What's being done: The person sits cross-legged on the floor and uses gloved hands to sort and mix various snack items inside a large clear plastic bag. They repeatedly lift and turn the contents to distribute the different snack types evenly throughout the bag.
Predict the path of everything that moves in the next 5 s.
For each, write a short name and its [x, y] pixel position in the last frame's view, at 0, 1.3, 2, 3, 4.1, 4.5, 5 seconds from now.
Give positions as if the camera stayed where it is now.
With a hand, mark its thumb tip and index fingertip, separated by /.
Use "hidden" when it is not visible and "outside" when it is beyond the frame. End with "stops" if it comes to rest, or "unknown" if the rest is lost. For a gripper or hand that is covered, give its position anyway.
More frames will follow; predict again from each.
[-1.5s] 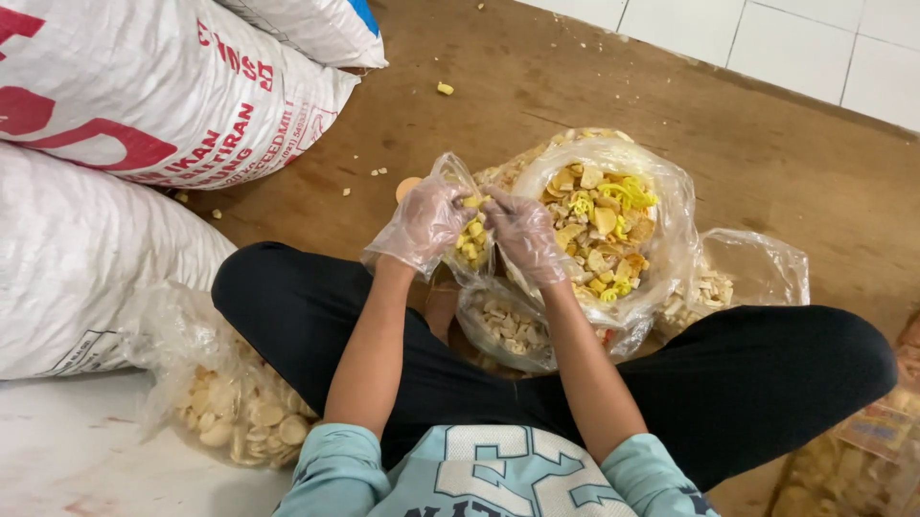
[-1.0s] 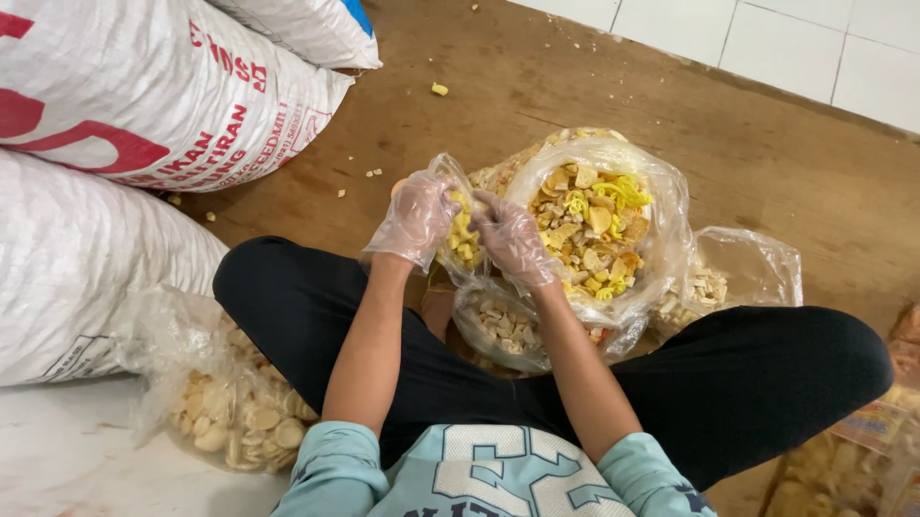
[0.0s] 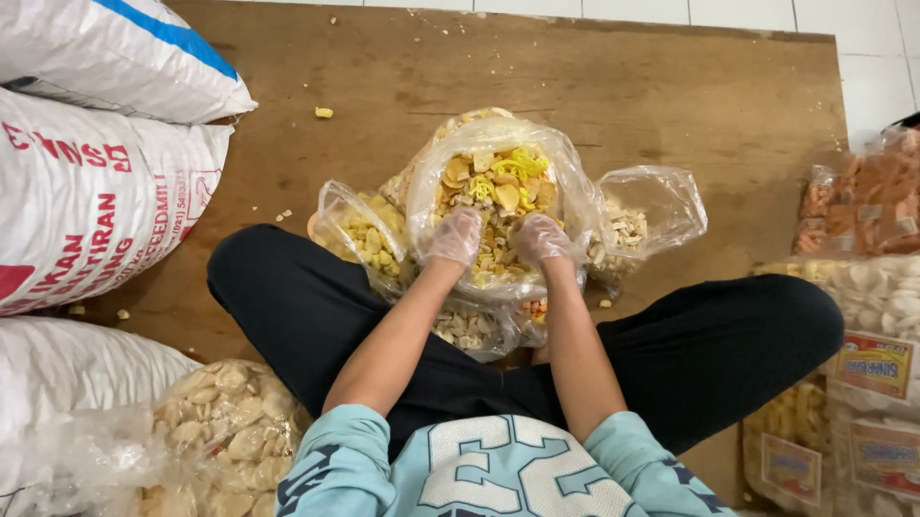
few pale yellow snack pieces: hidden [431, 192] [444, 194] [356, 227] hidden hidden hidden
left hand: [468, 236]/[470, 234] [440, 191]/[444, 185] [444, 197]/[434, 188] [360, 227]/[352, 212] [462, 233]/[456, 235] [463, 227]/[460, 231] [467, 235]/[463, 231]
right hand: [514, 232]/[511, 237] [424, 249]/[430, 232] [438, 206]/[453, 186] [352, 245]/[349, 213] [530, 227]/[545, 228] [529, 237]/[545, 235] [537, 244]/[548, 243]

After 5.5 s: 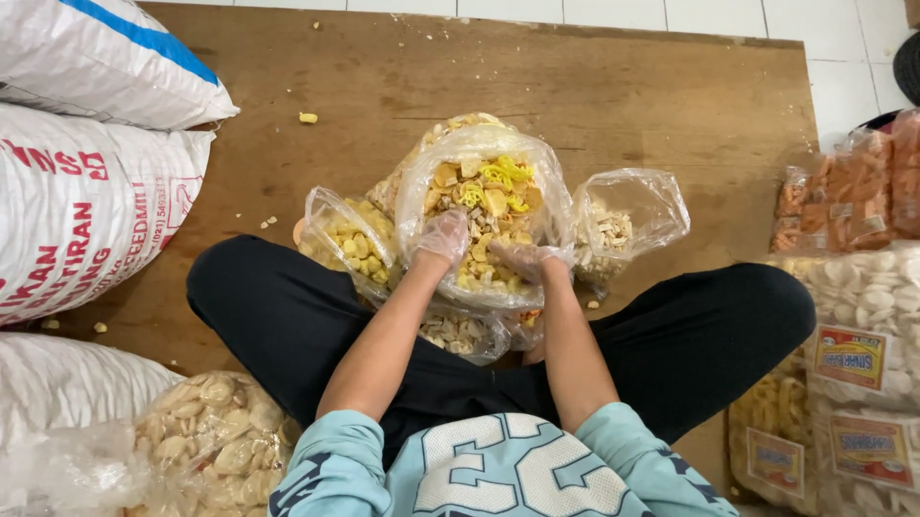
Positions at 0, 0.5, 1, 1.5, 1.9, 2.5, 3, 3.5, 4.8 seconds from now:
left hand: [467, 238]/[461, 225] [472, 243]/[465, 224] [447, 210]/[436, 185] [449, 206]/[450, 195] [456, 204]/[459, 192] [465, 212]/[475, 206] [465, 198]/[466, 190] [467, 206]/[468, 205] [457, 279]/[451, 286]
right hand: [569, 266]/[515, 268] [525, 233]/[495, 250] [518, 197]/[474, 211] [520, 199]/[477, 205] [517, 196]/[480, 197] [478, 222]/[485, 211] [471, 203]/[485, 204] [485, 178]/[481, 168] [464, 297]/[465, 282]

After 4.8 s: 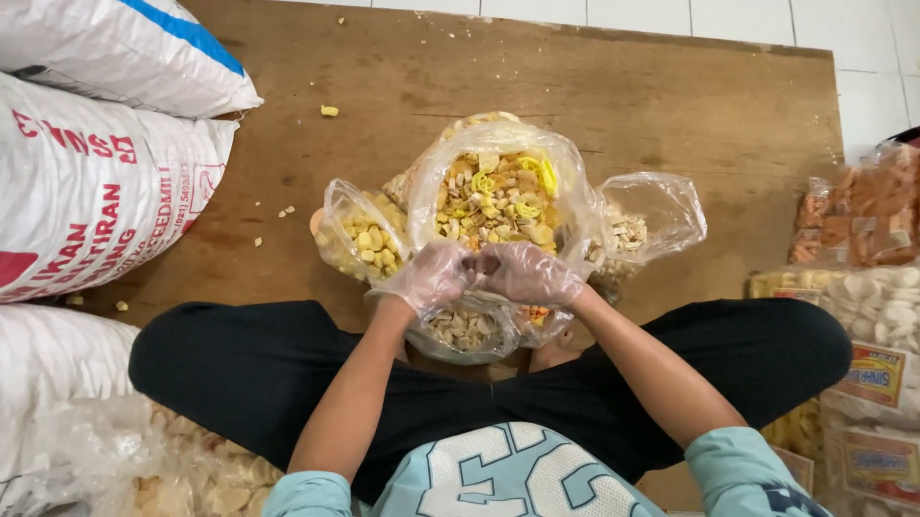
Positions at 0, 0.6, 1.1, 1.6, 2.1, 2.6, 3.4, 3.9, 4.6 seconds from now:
left hand: [471, 277]/[465, 284] [449, 319]/[449, 312] [468, 258]/[467, 253] [486, 243]/[468, 215] [498, 230]/[470, 204] [474, 191]/[459, 191] [446, 185]/[463, 186] [448, 180]/[459, 185] [474, 188]/[448, 179]
right hand: [479, 295]/[480, 280] [467, 325]/[466, 311] [488, 294]/[485, 287] [532, 242]/[536, 246] [496, 229]/[516, 234] [551, 179]/[535, 200] [560, 183]/[513, 184] [551, 192]/[519, 198] [525, 192]/[525, 201]

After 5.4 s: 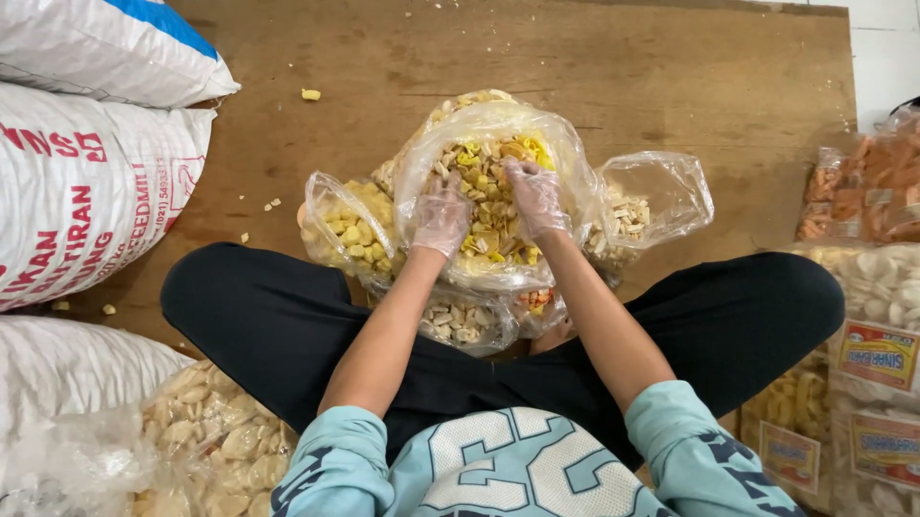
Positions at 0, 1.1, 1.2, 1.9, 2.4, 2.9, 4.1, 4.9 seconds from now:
left hand: [462, 211]/[459, 189] [473, 196]/[473, 200] [495, 206]/[490, 214] [547, 288]/[535, 293] [521, 259]/[509, 254] [495, 198]/[498, 211] [479, 220]/[473, 214] [490, 190]/[476, 178]
right hand: [498, 164]/[499, 172] [477, 198]/[479, 191] [487, 219]/[493, 210] [609, 267]/[638, 276] [598, 242]/[601, 257] [534, 218]/[535, 225] [494, 212]/[487, 194] [467, 176]/[467, 164]

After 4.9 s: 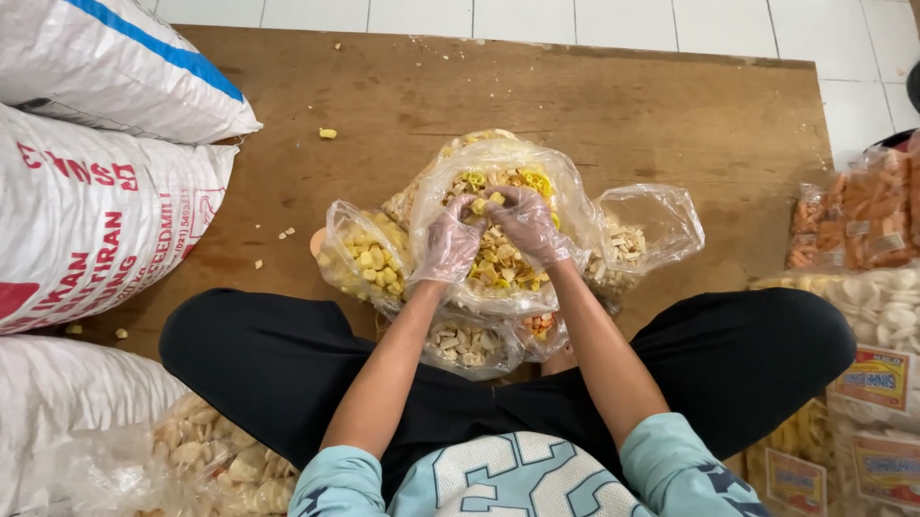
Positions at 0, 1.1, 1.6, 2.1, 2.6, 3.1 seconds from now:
few pale yellow snack pieces: [486, 203] [472, 213] [388, 239] [368, 241] hidden hidden
left hand: [498, 217]/[485, 206] [468, 228]/[458, 212] [386, 241]/[373, 236] [371, 252]/[354, 248] [478, 235]/[470, 229] [418, 246]/[442, 230]
right hand: [478, 204]/[477, 193] [468, 226]/[477, 207] [382, 257]/[388, 238] [387, 261]/[382, 237] [498, 223]/[500, 217] [522, 256]/[525, 245]

